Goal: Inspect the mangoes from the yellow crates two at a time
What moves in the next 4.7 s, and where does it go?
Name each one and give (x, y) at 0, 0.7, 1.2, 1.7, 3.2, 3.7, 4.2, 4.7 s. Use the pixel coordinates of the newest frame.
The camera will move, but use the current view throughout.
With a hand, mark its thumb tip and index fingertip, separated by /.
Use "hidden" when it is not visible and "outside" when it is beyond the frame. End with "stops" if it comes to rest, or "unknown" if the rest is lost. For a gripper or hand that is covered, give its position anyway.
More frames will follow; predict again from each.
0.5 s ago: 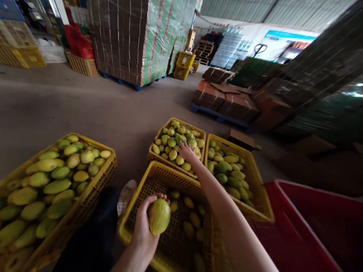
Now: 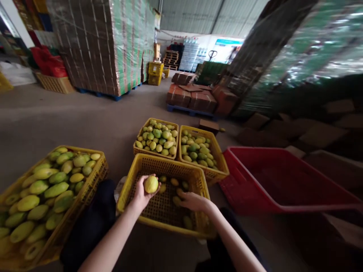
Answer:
yellow-green mango: (151, 184) (202, 137) hidden hidden hidden hidden hidden hidden
ridged yellow mango: hidden hidden hidden hidden (143, 205) (146, 207) (153, 190) (174, 185)
smooth yellow mango: hidden hidden hidden (179, 193) (179, 193) (176, 191) (171, 188) (187, 186)
left hand: (149, 178)/(154, 175) (189, 143)/(184, 147) (153, 202)/(150, 200) unknown

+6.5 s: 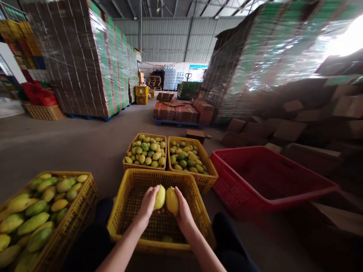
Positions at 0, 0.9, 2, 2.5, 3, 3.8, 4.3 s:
smooth yellow mango: (171, 199) (174, 204) (172, 201) (171, 201) (170, 202) (172, 208) (169, 197)
left hand: (161, 184)/(159, 192) (162, 185)/(164, 192) (153, 183)/(156, 189) (149, 186)/(151, 190) (148, 190)/(155, 193) (158, 187)/(165, 184) (149, 186)/(155, 185)

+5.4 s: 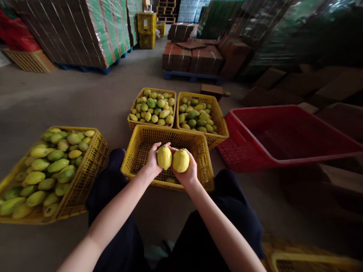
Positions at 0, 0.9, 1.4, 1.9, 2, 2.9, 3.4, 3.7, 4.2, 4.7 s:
smooth yellow mango: (180, 160) (180, 160) (180, 160) (178, 158) (177, 156) (175, 156) (178, 158) (184, 161) (184, 166) (184, 169)
left hand: (161, 142)/(171, 141) (160, 144)/(168, 145) (161, 143)/(170, 143) (160, 147)/(165, 145) (160, 147)/(165, 146) (158, 150)/(161, 151) (158, 150)/(161, 150) (159, 145)/(163, 145) (162, 143)/(169, 154) (162, 142)/(167, 155)

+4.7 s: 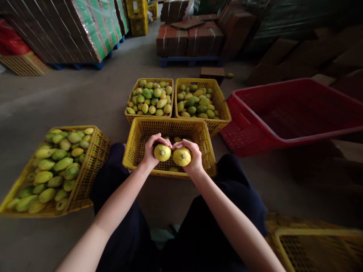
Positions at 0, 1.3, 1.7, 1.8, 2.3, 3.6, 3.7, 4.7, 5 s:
ridged yellow mango: (162, 152) (154, 143) (158, 146) (158, 146) (157, 144) (155, 145) (155, 145) (149, 143) (151, 144)
smooth yellow mango: (181, 156) (175, 148) (176, 148) (176, 148) (177, 150) (175, 149) (175, 148) (175, 152) (178, 151)
left hand: (159, 132)/(164, 144) (149, 134)/(157, 136) (154, 139)/(159, 136) (153, 137)/(158, 138) (154, 139)/(158, 135) (149, 140)/(151, 139) (148, 140)/(152, 138) (142, 138)/(146, 135) (145, 139)/(150, 136)
right hand: (183, 139)/(179, 147) (178, 136)/(173, 140) (179, 138)/(176, 141) (179, 139)/(175, 141) (180, 141)/(176, 144) (180, 139)/(174, 143) (178, 138)/(172, 143) (176, 142)/(174, 144) (180, 142)/(178, 143)

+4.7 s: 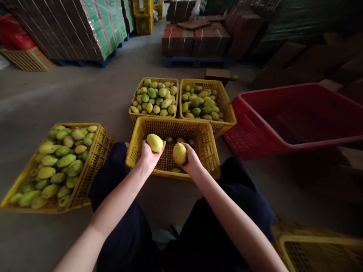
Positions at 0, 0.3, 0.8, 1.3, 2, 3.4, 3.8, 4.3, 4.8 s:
ridged yellow mango: (154, 143) (156, 144) (173, 156) (166, 152) hidden (164, 142) stops
smooth yellow mango: (180, 153) (183, 152) (190, 157) (181, 152) (183, 153) (186, 142) (185, 143) (182, 142) (186, 152)
left hand: (147, 138)/(151, 135) (150, 138)/(156, 136) (166, 142)/(176, 150) (160, 142)/(165, 144) unknown
right hand: (181, 143)/(180, 145) (185, 143)/(183, 144) (198, 147)/(190, 151) (182, 141)/(182, 146) (184, 142)/(182, 145) (191, 136)/(189, 129) (191, 135)/(190, 131) (188, 135)/(186, 131) (191, 147)/(190, 147)

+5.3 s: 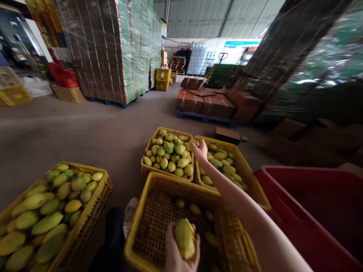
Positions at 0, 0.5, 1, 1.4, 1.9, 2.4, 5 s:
ridged yellow mango: (185, 238) (188, 240) (192, 242) (186, 224) hidden hidden hidden
yellow mango with green patch: (180, 203) (180, 203) (180, 203) (180, 203) (180, 203) (180, 203) (149, 198)
right hand: (192, 143)/(194, 140) (176, 138)/(178, 138) (231, 209)/(230, 215) outside outside outside unknown

